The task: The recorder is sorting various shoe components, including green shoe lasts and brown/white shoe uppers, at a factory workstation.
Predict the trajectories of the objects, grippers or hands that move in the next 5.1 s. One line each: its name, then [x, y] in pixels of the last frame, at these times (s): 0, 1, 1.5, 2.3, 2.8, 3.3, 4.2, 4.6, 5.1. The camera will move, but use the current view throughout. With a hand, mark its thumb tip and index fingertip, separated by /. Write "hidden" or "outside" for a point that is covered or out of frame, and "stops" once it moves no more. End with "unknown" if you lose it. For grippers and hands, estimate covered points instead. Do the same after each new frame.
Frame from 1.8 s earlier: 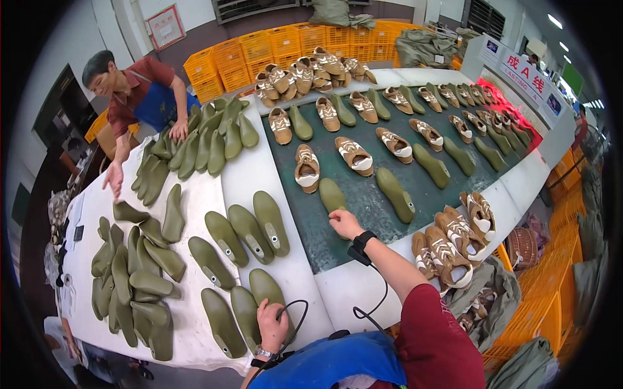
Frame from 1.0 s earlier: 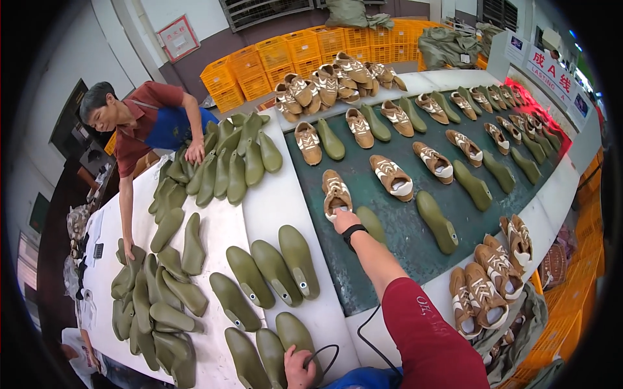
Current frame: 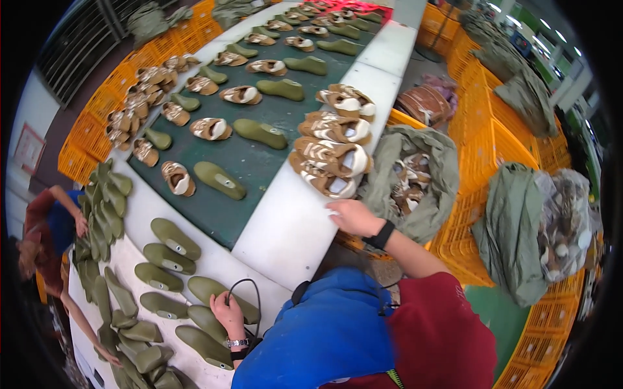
green shoe last: [216, 295] [245, 265] [243, 268] [244, 264] [249, 242] [249, 232] [241, 232] stops
green shoe last: [207, 322] [207, 322] [207, 322] [207, 322] [207, 322] [207, 322] [231, 262] [236, 260] [236, 260]
green shoe last: [203, 346] [203, 346] [203, 346] [203, 346] [198, 338] [205, 340] [235, 285] stops
left hand: [230, 297]/[228, 294] [213, 387]/[213, 382] outside [215, 369]/[208, 368] [213, 343]/[203, 342] [213, 340]/[202, 343] [228, 292]/[209, 292] [164, 338]/[151, 349] [150, 353]/[149, 354]
right hand: [333, 217]/[328, 207] [261, 283]/[245, 274] [257, 282]/[243, 274] [258, 283]/[245, 272] [270, 257]/[254, 250] [264, 248]/[250, 236] [256, 245]/[241, 234] [260, 246]/[245, 234] [261, 247]/[246, 235]

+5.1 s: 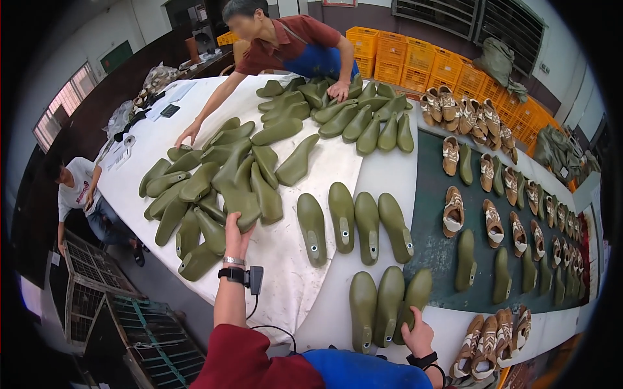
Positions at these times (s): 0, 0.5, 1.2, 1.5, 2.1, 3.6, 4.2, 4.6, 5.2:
green shoe last: [415, 301] [413, 301] [413, 298] [413, 297] [413, 296] [415, 295] [414, 294] [411, 296] [420, 290]
green shoe last: [240, 202] [337, 162] stops
green shoe last: [211, 231] [211, 231] [216, 228] [261, 241] [303, 270] stops
green shoe last: [199, 182] [199, 182] [199, 182] [199, 182] [199, 182] [198, 181] [219, 178] [321, 128] [337, 125]
left hand: [242, 213]/[236, 205] [322, 169]/[320, 163] [235, 228]/[203, 230] [275, 255]/[271, 238] [261, 267]/[254, 260] [201, 201]/[184, 177] [205, 180]/[221, 181] [252, 156]/[246, 148] [163, 221]/[158, 211]

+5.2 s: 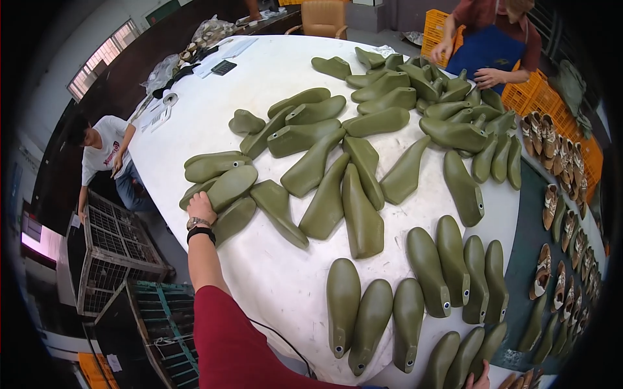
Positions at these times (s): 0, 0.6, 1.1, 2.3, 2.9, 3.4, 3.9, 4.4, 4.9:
green shoe last: [489, 348] [488, 351] [488, 353] [488, 348] [489, 348] [488, 349] [486, 351] [492, 355] [508, 343]
green shoe last: [230, 187] [372, 199] [425, 317] [402, 279] stops
green shoe last: [234, 220] [234, 220] [234, 220] [249, 251] [320, 321] stops
green shoe last: [278, 212] [278, 212] [278, 212] [278, 212] [278, 212] [283, 240] [290, 290] [384, 341] [416, 365]
left hand: [209, 212]/[204, 198] [346, 207]/[388, 213] [420, 346]/[434, 341] [251, 267]/[238, 241] [292, 255]/[296, 236] [296, 247]/[276, 242] [296, 306]/[279, 273] [381, 356]/[377, 320] [414, 377]/[410, 352]
right hand: [472, 374]/[484, 362] [469, 375]/[483, 361] [471, 371]/[485, 357] [474, 368]/[488, 353] [471, 369]/[486, 354] [471, 368]/[485, 354] [473, 364]/[487, 351] [471, 364]/[484, 350] [498, 344]/[510, 334]

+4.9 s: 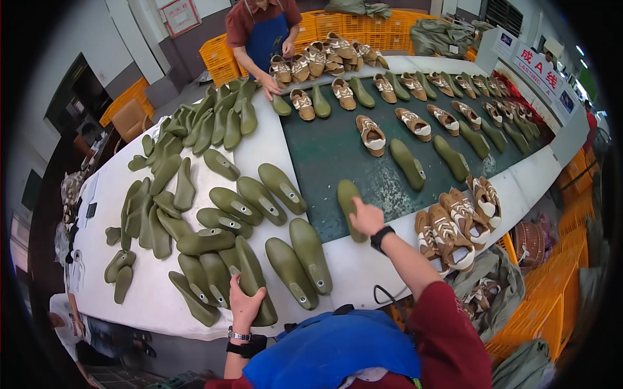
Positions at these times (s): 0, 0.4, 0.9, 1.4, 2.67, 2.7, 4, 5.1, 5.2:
green shoe last: [350, 206] [359, 182] [380, 181] stops
green shoe last: [311, 255] [311, 255] [311, 255] [311, 255] [315, 241] [315, 242] [336, 186] stops
green shoe last: [253, 280] [268, 278] [271, 275] [271, 272] [266, 267] stops
brown and white shoe upper: [450, 236] [450, 236] [445, 229] [444, 233] [341, 138] stops
brown and white shoe upper: [427, 239] [427, 239] [427, 239] [427, 239] [427, 239] [427, 239] [431, 249] [297, 245] [288, 247]
left hand: [262, 289]/[238, 274] [280, 294]/[261, 278] [280, 289]/[271, 274] [289, 287]/[285, 280] [286, 288]/[284, 283] [286, 287]/[284, 282] [287, 285]/[285, 277] [314, 280]/[308, 243] [294, 261]/[304, 243]
right hand: [352, 215]/[355, 199] [361, 201]/[361, 182] [446, 248]/[450, 243] [453, 259]/[452, 253] [319, 294]/[315, 280] [321, 291]/[318, 278] [426, 284]/[426, 282] [327, 291]/[328, 285] [333, 278]/[335, 248]

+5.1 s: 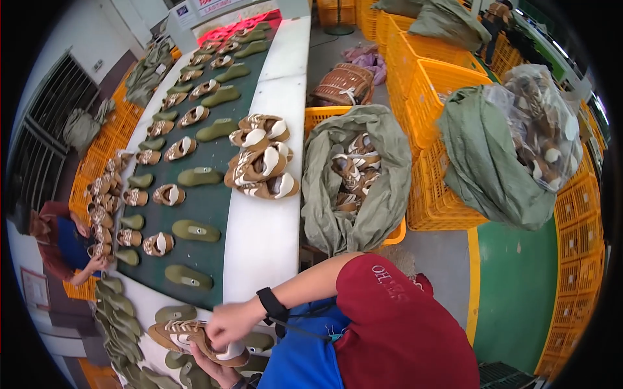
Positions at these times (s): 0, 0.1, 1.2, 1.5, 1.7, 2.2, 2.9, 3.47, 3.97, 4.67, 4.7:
green shoe last: [212, 345] [212, 345] [212, 345] [212, 345] [212, 345] [212, 345] [231, 349] [231, 340] stops
brown and white shoe upper: [198, 340] [201, 345] [215, 312] [221, 309] [218, 299] [160, 268] stops
brown and white shoe upper: hidden hidden hidden hidden hidden hidden hidden hidden [372, 187] [365, 165] [366, 161]
grey-green woven sack of shoe uppers: [356, 178] [356, 178] [356, 178] [356, 178] [356, 178] [356, 178] [356, 178] [356, 178] [357, 183] [344, 181] [344, 181]
left hand: [218, 348]/[191, 336] [201, 352]/[197, 335] [212, 335]/[190, 324] [211, 330]/[194, 322] [219, 335]/[200, 333] [244, 350]/[233, 351] [243, 349]/[236, 351] [248, 364]/[241, 362] [241, 366]/[235, 365] [238, 370]/[234, 368] [238, 370]/[235, 369]
right hand: [222, 347]/[223, 341] [221, 335]/[193, 323] [213, 315]/[190, 313] [242, 335]/[226, 332] [222, 314]/[211, 309] [182, 298]/[179, 297] [254, 344]/[238, 340] [256, 325]/[241, 321] [386, 206]/[388, 203] [376, 167]/[373, 171] [385, 155]/[378, 160]

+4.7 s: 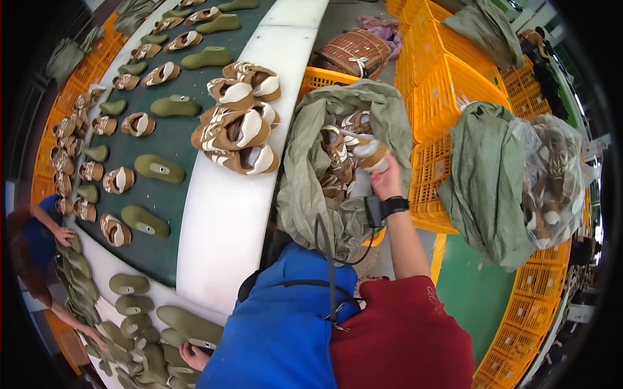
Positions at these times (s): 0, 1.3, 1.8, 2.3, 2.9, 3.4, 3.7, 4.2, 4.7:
brown and white shoe upper: [366, 152] [213, 261] stops
grey-green woven sack of shoe uppers: [341, 170] [341, 170] [328, 188] [351, 175] [325, 185] [341, 168] [337, 162] [335, 170] [313, 169]
left hand: [191, 347]/[187, 345] [200, 335]/[195, 335] [199, 339]/[182, 321] [290, 188]/[290, 169] [261, 242]/[265, 191] [276, 211]/[273, 183] [271, 201]/[252, 171] [289, 236]/[291, 227] [255, 289]/[236, 269]
right hand: [388, 152]/[379, 154] [320, 175]/[327, 151] [298, 219]/[301, 211] [339, 243]/[330, 228] [363, 119]/[361, 110] [375, 114]/[374, 110] [383, 90]/[383, 81] [388, 159]/[388, 136] [318, 143]/[309, 129]

